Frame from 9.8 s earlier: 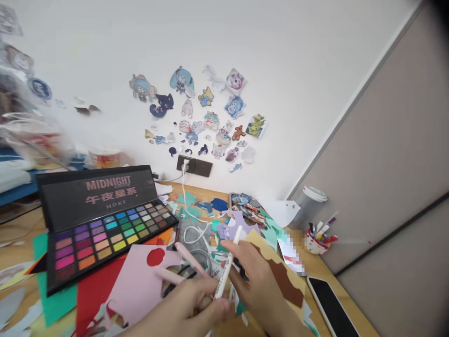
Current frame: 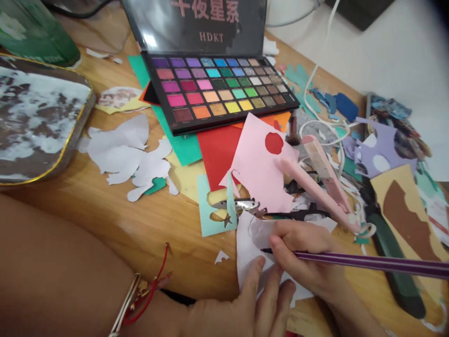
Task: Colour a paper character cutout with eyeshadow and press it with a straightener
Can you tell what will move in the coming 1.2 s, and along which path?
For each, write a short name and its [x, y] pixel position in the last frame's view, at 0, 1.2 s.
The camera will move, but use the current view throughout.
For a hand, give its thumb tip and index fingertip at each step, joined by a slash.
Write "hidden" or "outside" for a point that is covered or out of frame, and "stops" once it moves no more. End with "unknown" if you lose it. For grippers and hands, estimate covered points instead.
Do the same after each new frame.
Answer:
purple striped pencil: [358, 262] [344, 279]
right hand: [269, 233]/[297, 265] [268, 240]/[295, 275]

